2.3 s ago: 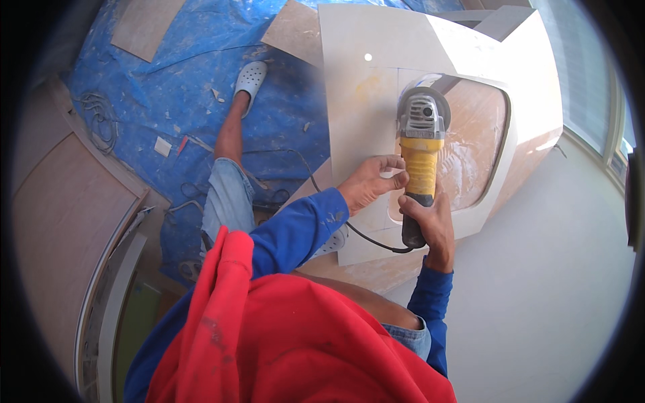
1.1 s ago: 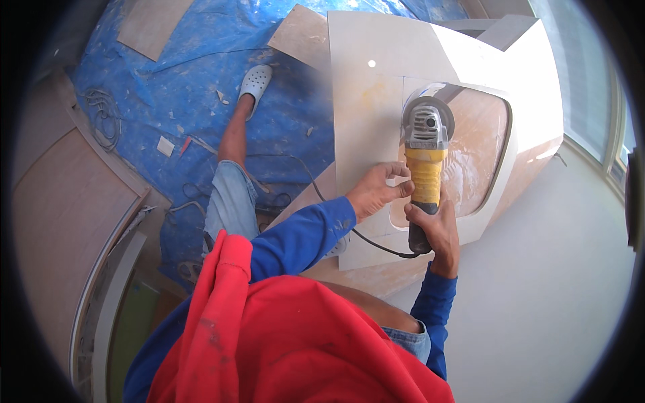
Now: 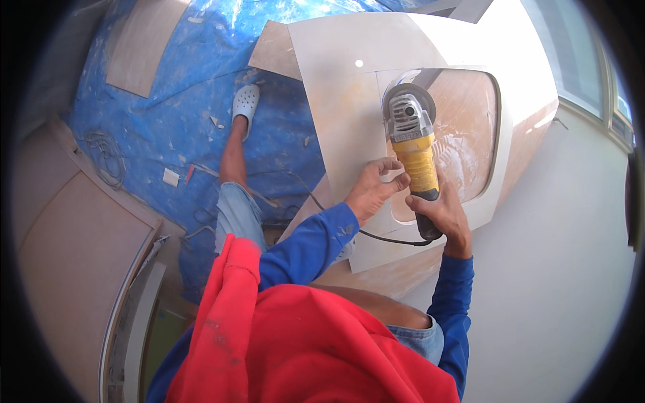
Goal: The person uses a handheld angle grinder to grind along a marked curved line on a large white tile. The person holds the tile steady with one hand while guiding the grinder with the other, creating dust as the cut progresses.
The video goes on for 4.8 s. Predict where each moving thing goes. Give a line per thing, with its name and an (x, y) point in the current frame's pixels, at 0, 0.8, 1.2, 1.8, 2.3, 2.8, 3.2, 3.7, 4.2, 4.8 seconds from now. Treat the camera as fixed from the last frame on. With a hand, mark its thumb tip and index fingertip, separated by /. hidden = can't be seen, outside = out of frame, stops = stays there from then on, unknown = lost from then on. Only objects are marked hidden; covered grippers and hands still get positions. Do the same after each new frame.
yellow and black angle grinder: (416, 158) (418, 160) (419, 158) (418, 157) (418, 155) (420, 151) (419, 149) (417, 147) (419, 144) (419, 142)
left hand: (411, 177)/(399, 166) (412, 177)/(399, 166) (412, 177)/(398, 165) (412, 175)/(399, 166) (411, 171)/(398, 164) (408, 167)/(402, 165) (406, 165)/(405, 167) (399, 159)/(407, 167) (401, 153)/(413, 167) (400, 149)/(413, 163)
right hand: (409, 199)/(417, 170) (414, 200)/(418, 165) (414, 199)/(418, 164) (412, 198)/(419, 165) (410, 195)/(417, 166) (408, 191)/(415, 168) (407, 189)/(415, 168) (404, 183)/(410, 165) stops

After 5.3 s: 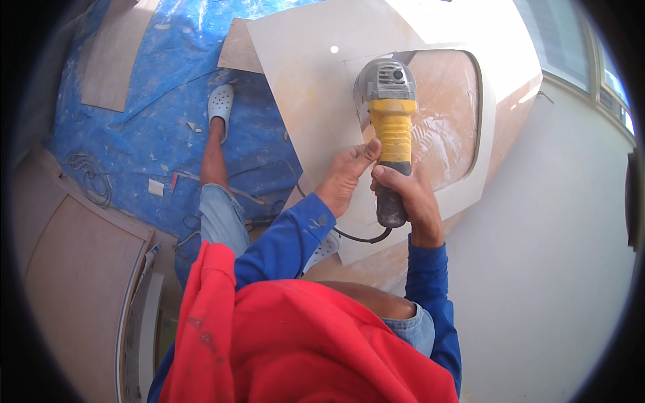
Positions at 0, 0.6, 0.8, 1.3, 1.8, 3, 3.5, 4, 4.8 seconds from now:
yellow and black angle grinder: (392, 129) (387, 135) (390, 140) (389, 143) (388, 142) (410, 164) (405, 175) (372, 124) (376, 114)
left hand: (374, 136)/(389, 155) (370, 145)/(387, 155) (374, 150)/(386, 155) (374, 154)/(388, 157) (374, 154)/(384, 157) (424, 195)/(415, 177) (407, 204)/(400, 194) (383, 150)/(372, 149) (367, 97)/(364, 127)
right hand: (377, 170)/(379, 152) (370, 175)/(379, 154) (373, 180)/(382, 156) (373, 183)/(383, 160) (373, 183)/(381, 158) (383, 192)/(388, 175) (370, 209)/(383, 184) (336, 141)/(341, 136) (349, 130)/(345, 130)

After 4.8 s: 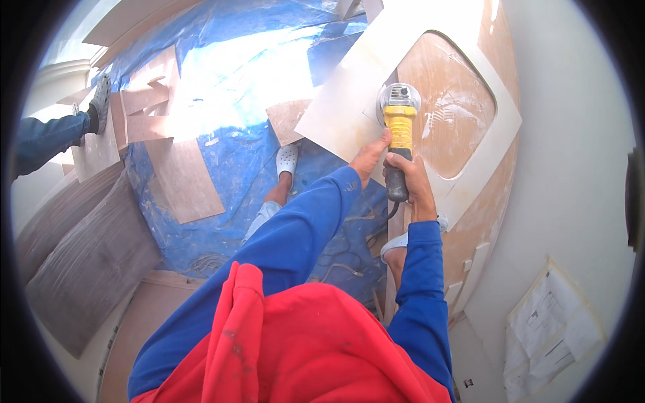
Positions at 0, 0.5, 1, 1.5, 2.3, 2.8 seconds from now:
yellow and black angle grinder: (399, 131) (379, 133) (356, 102) (355, 98) (355, 98) (349, 104)
left hand: (387, 127)/(400, 139) (390, 148)/(384, 145) (365, 111)/(354, 116) (363, 107)/(351, 115) (363, 106)/(351, 114) (340, 95)/(327, 102)
right hand: (389, 155)/(389, 152) (351, 152)/(376, 150) (330, 122)/(349, 121) (327, 116)/(344, 118) (325, 114)/(344, 116) (324, 118)/(341, 120)

